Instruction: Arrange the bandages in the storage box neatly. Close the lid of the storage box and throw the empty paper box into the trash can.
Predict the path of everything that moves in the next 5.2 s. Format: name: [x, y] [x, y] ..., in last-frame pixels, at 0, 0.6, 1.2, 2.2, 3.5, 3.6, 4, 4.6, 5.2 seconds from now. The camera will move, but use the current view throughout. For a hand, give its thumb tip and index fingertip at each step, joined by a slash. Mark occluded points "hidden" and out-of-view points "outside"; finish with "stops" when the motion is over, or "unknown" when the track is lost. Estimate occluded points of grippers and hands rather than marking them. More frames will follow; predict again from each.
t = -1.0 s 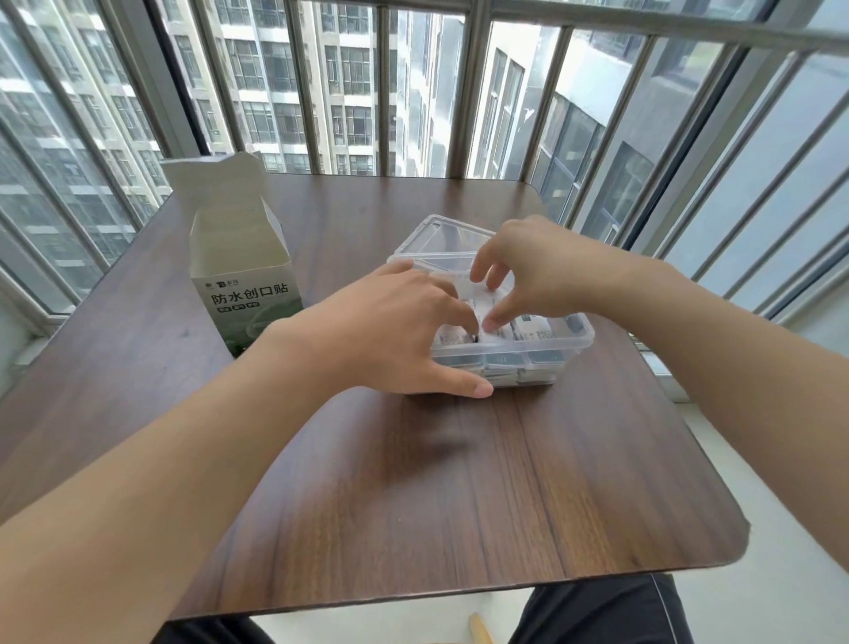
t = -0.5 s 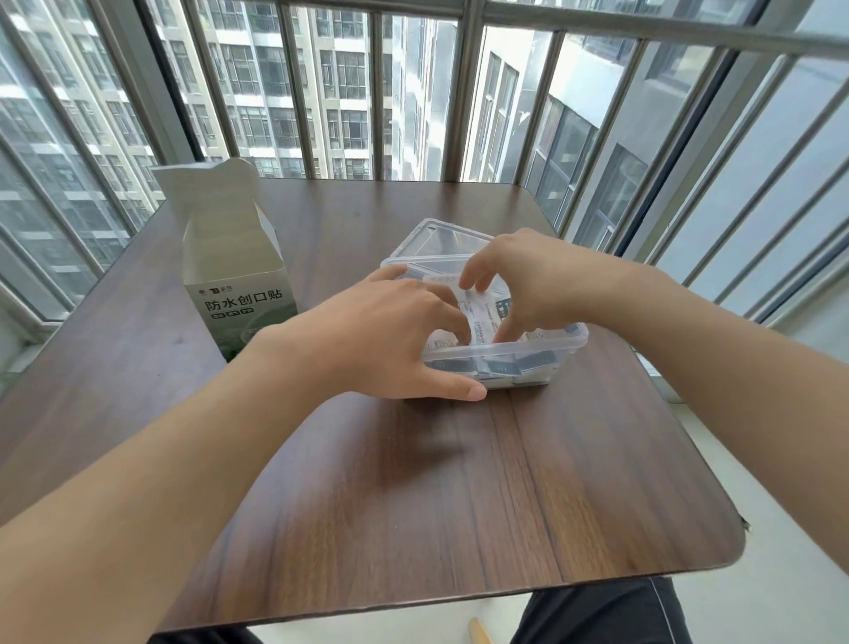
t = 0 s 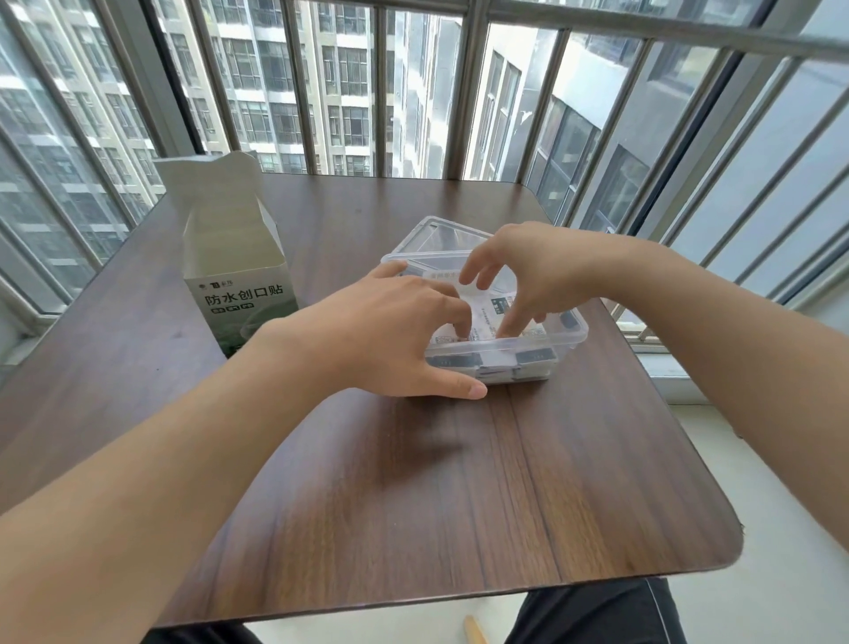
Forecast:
stack of wrapped bandages: [496, 316] [500, 317] [503, 320] [503, 321] [516, 320] [516, 320] [515, 321] [521, 322] [522, 330]
left hand: [493, 386]/[466, 340] [504, 384]/[473, 337] [501, 385]/[465, 348] [427, 248]/[417, 222] [490, 339]/[480, 305] [488, 340]/[474, 310] [485, 328]/[489, 305] [478, 322]/[484, 303] [426, 198]/[437, 191]
right hand: [502, 339]/[462, 278] [508, 333]/[465, 289] [479, 330]/[467, 296] [513, 185]/[520, 187] [523, 347]/[489, 288] [523, 344]/[492, 289] [506, 339]/[502, 313] [508, 343]/[500, 315] [509, 266]/[531, 217]

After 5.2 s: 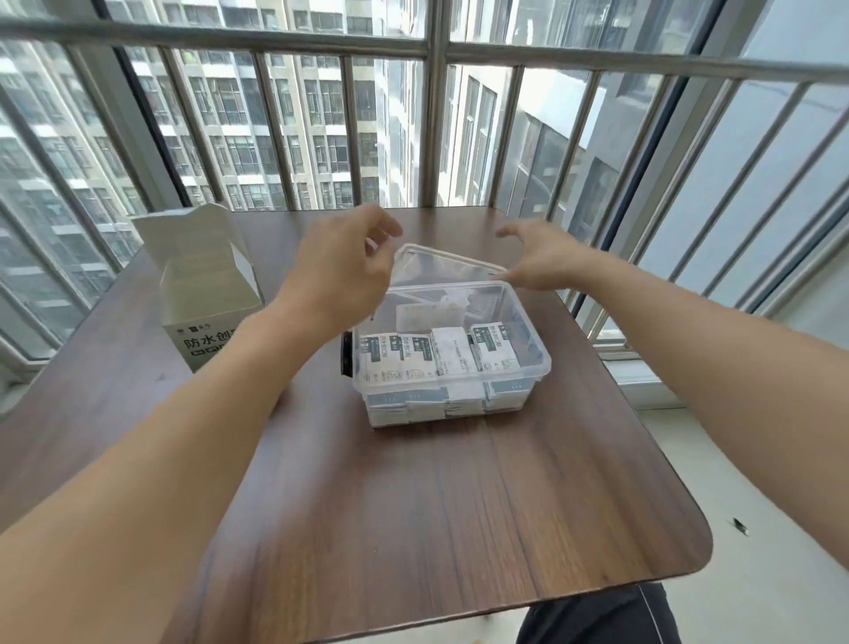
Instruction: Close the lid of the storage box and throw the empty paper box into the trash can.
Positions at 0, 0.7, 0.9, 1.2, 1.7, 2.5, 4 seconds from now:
green and white paper bandage box: [208, 299] [208, 299] [208, 299] [208, 299] [208, 299] [208, 299] outside
clear plastic lid: [444, 272] [455, 231] [437, 306] [444, 331] [445, 334] [441, 328] hidden
left hand: [391, 234]/[401, 226] [347, 241]/[371, 260] [315, 264]/[366, 270] [358, 323]/[366, 293] [362, 330]/[352, 297] [364, 301]/[348, 334] outside
right hand: [480, 289]/[499, 241] [509, 298]/[496, 203] [490, 376]/[470, 256] [504, 394]/[464, 281] [483, 314]/[482, 269] [501, 297]/[539, 331] outside

